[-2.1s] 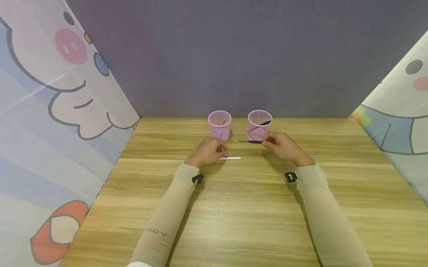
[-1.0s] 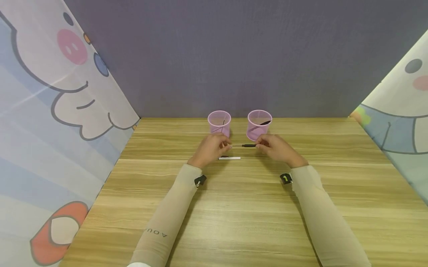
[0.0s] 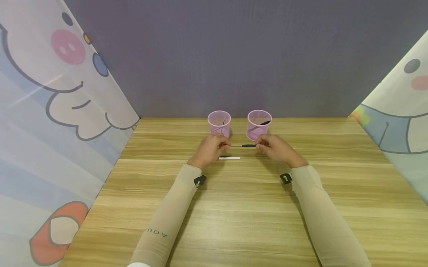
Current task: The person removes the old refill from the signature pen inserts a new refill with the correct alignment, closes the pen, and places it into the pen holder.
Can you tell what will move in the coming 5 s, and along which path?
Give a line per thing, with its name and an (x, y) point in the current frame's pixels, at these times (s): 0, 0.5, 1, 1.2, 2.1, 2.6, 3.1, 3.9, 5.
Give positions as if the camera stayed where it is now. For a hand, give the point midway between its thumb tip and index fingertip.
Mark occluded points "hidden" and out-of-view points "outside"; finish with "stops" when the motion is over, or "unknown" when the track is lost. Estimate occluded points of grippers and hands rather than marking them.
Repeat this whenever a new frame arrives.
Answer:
thin pen refill: (237, 146) (237, 145) (236, 146) (236, 145) (236, 144) (235, 144) (233, 143) (232, 143) (227, 147)
left hand: (230, 147) (228, 147) (227, 146) (227, 146) (225, 146) (224, 145) (223, 145) (220, 144) (215, 149)

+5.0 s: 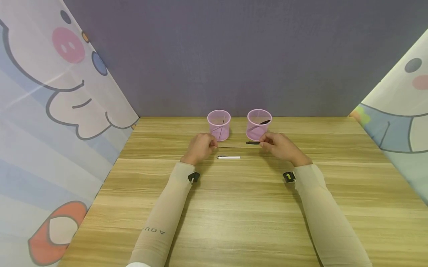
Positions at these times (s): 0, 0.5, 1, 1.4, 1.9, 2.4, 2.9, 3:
left hand: (215, 148) (213, 150) (212, 151) (212, 151) (212, 150) (210, 137) (211, 126) unknown

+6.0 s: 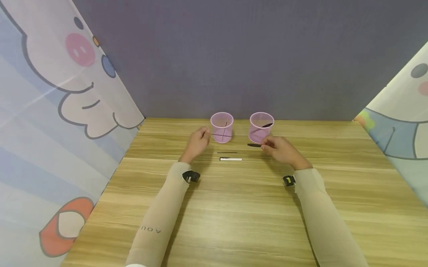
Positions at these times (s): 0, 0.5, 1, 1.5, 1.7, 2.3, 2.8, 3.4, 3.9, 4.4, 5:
thin pen refill: (221, 135) (223, 142) (223, 143) (224, 142) (226, 142) (229, 142) (230, 143) (231, 143) (232, 144) stops
left hand: (207, 134) (211, 141) (210, 143) (212, 141) (213, 142) (216, 143) (217, 144) (218, 144) (219, 144) (221, 146) (222, 147)

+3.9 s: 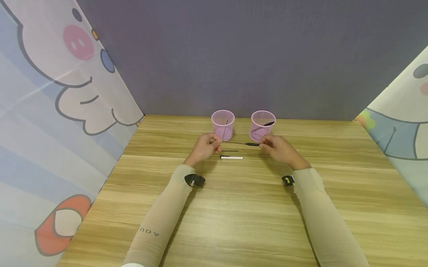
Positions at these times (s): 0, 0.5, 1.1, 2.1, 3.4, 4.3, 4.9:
left hand: (220, 143) (222, 144) (223, 145) (223, 146) (225, 146) stops

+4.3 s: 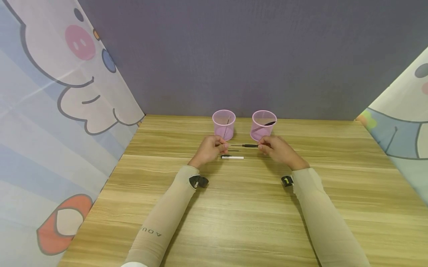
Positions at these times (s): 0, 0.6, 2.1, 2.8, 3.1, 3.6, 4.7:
left hand: (227, 147) (228, 148) (231, 148) (224, 156) stops

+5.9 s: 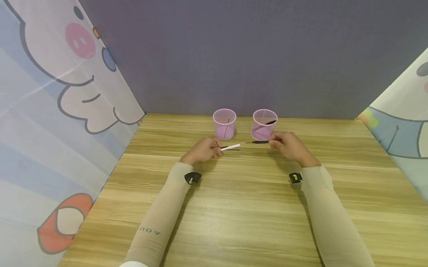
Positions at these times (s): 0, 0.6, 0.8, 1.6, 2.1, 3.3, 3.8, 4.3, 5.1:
black pen grip section: (261, 142) (260, 143) (259, 144) (257, 144) (256, 145) stops
right hand: (272, 144) (271, 145) (270, 145) (269, 146) (267, 147) (264, 148) stops

